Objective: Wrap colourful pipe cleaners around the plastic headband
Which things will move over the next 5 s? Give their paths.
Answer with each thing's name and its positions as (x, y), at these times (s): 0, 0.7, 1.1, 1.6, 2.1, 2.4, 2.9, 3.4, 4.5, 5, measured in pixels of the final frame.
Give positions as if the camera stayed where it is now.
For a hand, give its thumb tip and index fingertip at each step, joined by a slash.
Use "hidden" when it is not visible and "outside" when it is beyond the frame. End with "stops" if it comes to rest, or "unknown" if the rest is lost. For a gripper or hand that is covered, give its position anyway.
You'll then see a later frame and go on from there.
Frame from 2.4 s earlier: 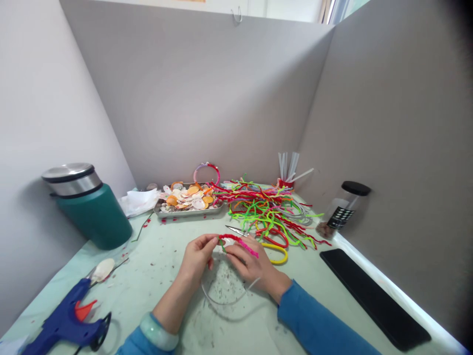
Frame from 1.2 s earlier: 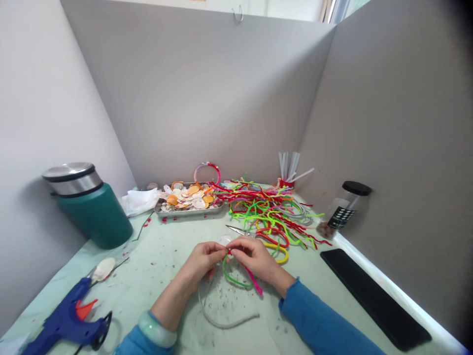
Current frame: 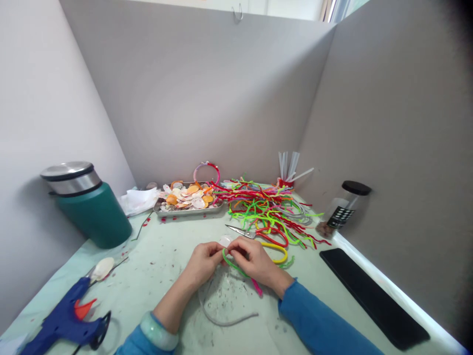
plastic headband partly wrapped in pink and red: (224, 252) (227, 251) (228, 251) (225, 251) (228, 249) (225, 243) (221, 237) (221, 238) (230, 250) (230, 250)
green pipe cleaner: (242, 273) (241, 248) (247, 241) (265, 263) (256, 277) (254, 289) (262, 287) (265, 288) (264, 291) (269, 300)
left hand: (231, 250)/(229, 259) (229, 249)/(225, 258) (231, 251)/(227, 259) (227, 250)/(224, 258) (229, 249)/(225, 254) (227, 245)/(224, 238) (222, 239)/(220, 243) (221, 238)/(217, 246) (233, 257)/(230, 258) (230, 252)/(230, 250)
right hand: (234, 251)/(228, 254) (238, 239)/(239, 248) (244, 233)/(246, 241) (242, 239)/(242, 244) (242, 243)/(241, 248) (239, 248)/(239, 254) (237, 262)/(237, 269) (233, 256)/(233, 264) (232, 251)/(231, 252) (231, 250)/(232, 250)

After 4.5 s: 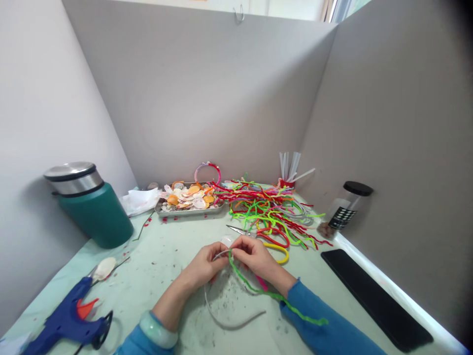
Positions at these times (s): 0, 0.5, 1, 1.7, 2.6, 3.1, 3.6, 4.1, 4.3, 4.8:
plastic headband partly wrapped in pink and red: (231, 250) (231, 251) (230, 252) (237, 257) (224, 237) (224, 238) (226, 239) (227, 246) (228, 250) (233, 254)
green pipe cleaner: (265, 292) (270, 301) (253, 250) (251, 238) (251, 237) (256, 243) (239, 249) (252, 261) (252, 269) (259, 293)
left hand: (234, 258)/(231, 259) (231, 253)/(231, 251) (231, 253)/(230, 264) (234, 259)/(230, 266) (224, 239)/(224, 243) (221, 238)/(224, 244) (223, 244)/(229, 242) (229, 246)/(227, 260) (229, 249)/(223, 264) (230, 257)/(221, 271)
right hand: (233, 252)/(232, 252) (232, 251)/(233, 250) (230, 255)/(233, 254) (236, 241)/(237, 250) (235, 241)/(238, 250) (231, 254)/(226, 254) (233, 254)/(226, 254) (234, 246)/(232, 246) (235, 245)/(233, 247) (230, 260)/(223, 252)

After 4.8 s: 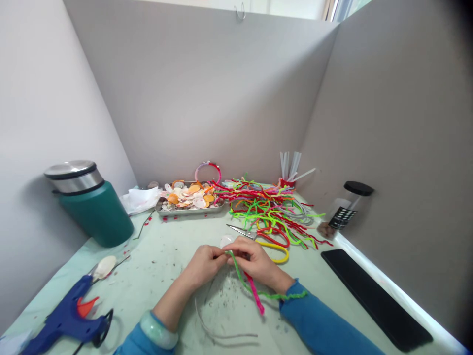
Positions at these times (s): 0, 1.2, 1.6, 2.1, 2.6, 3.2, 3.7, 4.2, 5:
plastic headband partly wrapped in pink and red: (233, 253) (235, 259) (240, 261) (238, 255) (229, 242) (225, 238) (229, 239) (231, 246) (231, 254)
green pipe cleaner: (259, 293) (249, 252) (258, 248) (258, 245) (255, 237) (248, 245) (258, 251) (249, 257) (249, 275)
left hand: (230, 256)/(221, 270) (230, 257)/(233, 264) (235, 262)/(234, 266) (233, 255)/(232, 252) (227, 243)/(225, 249) (224, 237)/(226, 242) (227, 245)/(233, 241) (230, 247)/(229, 257) (227, 248)/(216, 260)
right hand: (230, 259)/(223, 251) (239, 237)/(234, 244) (241, 233)/(237, 246) (236, 241)/(244, 257) (234, 245)/(236, 252) (232, 254)/(228, 259) (232, 256)/(226, 263) (238, 238)/(233, 245) (233, 257)/(229, 267)

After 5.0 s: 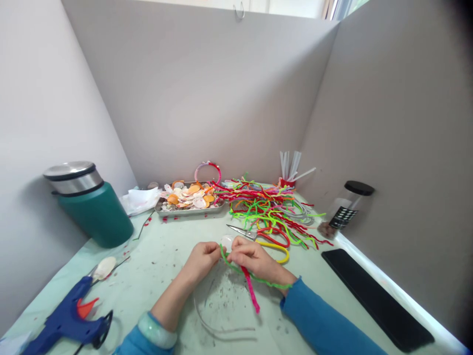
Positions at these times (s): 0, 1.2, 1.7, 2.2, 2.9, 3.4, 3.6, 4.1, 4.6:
plastic headband partly wrapped in pink and red: (231, 254) (235, 260) (238, 252) (235, 247) (220, 231) (224, 234) (224, 234) (228, 237) (229, 244)
green pipe cleaner: (249, 275) (233, 231) (256, 234) (231, 246) (224, 240) (227, 246) (228, 253) (236, 253) (246, 262)
left hand: (227, 249)/(216, 260) (234, 250)/(220, 264) (232, 252)/(230, 258) (229, 245)/(230, 250) (217, 235)/(215, 239) (221, 238)/(217, 242) (221, 237)/(222, 237) (225, 244)/(228, 237) (227, 243)/(230, 248)
right hand: (232, 257)/(229, 267) (232, 249)/(223, 241) (236, 243)/(233, 246) (233, 246)/(232, 250) (231, 250)/(230, 255) (234, 243)/(234, 250) (232, 250)/(227, 253) (232, 258)/(224, 254) (236, 240)/(231, 241)

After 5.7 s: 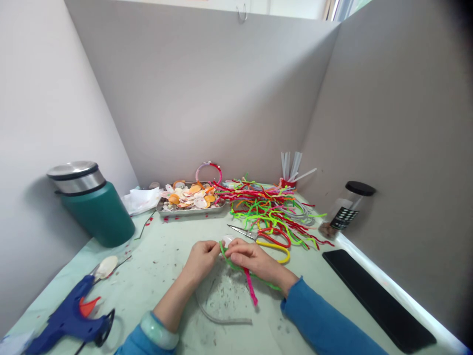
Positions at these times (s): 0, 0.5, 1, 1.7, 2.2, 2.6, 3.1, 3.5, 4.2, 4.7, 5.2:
plastic headband partly wrapped in pink and red: (230, 251) (233, 255) (237, 259) (238, 251) (234, 244) (234, 244) (232, 243) (232, 244) (231, 245) (230, 244) (225, 242)
green pipe cleaner: (239, 269) (241, 245) (231, 230) (234, 248) (232, 246) (230, 251) (229, 250) (228, 249) (230, 250) (221, 239) (223, 251)
left hand: (226, 242)/(214, 258) (232, 245)/(228, 262) (234, 249)/(224, 265) (231, 250)/(231, 247) (226, 245)/(230, 243) (227, 245)/(230, 245) (226, 247)/(229, 240) (222, 251)/(227, 247) (224, 246)/(230, 247) (221, 240)/(221, 254) (216, 235)/(218, 250)
right hand: (232, 256)/(224, 258) (234, 246)/(225, 233) (234, 250)/(223, 242) (235, 249)/(226, 241) (237, 243)/(228, 238) (234, 246)/(230, 240) (235, 245)/(230, 242) (235, 246)/(230, 245) (236, 246)/(230, 245) (236, 246)/(231, 245) (236, 244)/(232, 258)

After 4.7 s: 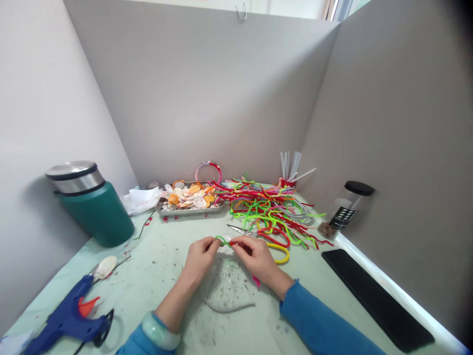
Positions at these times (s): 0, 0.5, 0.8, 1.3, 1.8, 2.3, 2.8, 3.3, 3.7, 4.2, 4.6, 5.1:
green pipe cleaner: (221, 239) (222, 250) (218, 241) (222, 248) (221, 254) (230, 244) (234, 245) (217, 230) (223, 232) (226, 228) (230, 238) (232, 239)
left hand: (220, 240)/(220, 253) (216, 235)/(218, 250) (215, 235)/(219, 248) (214, 236)/(216, 250) (216, 238)/(210, 257) (218, 241)/(218, 255) (223, 243)/(218, 262) (225, 237)/(220, 257) (228, 241)/(223, 255) (229, 247)/(232, 244) (228, 245)/(229, 252) (230, 245)/(230, 256)
right hand: (235, 245)/(230, 245) (235, 244)/(231, 258) (239, 239)/(234, 247) (232, 254)/(226, 242) (228, 264)/(231, 267) (240, 245)/(241, 257) (228, 255)/(225, 250) (232, 254)/(229, 253) (235, 249)/(233, 249) (236, 245)/(234, 245) (233, 246)/(232, 245) (233, 248)/(230, 247)

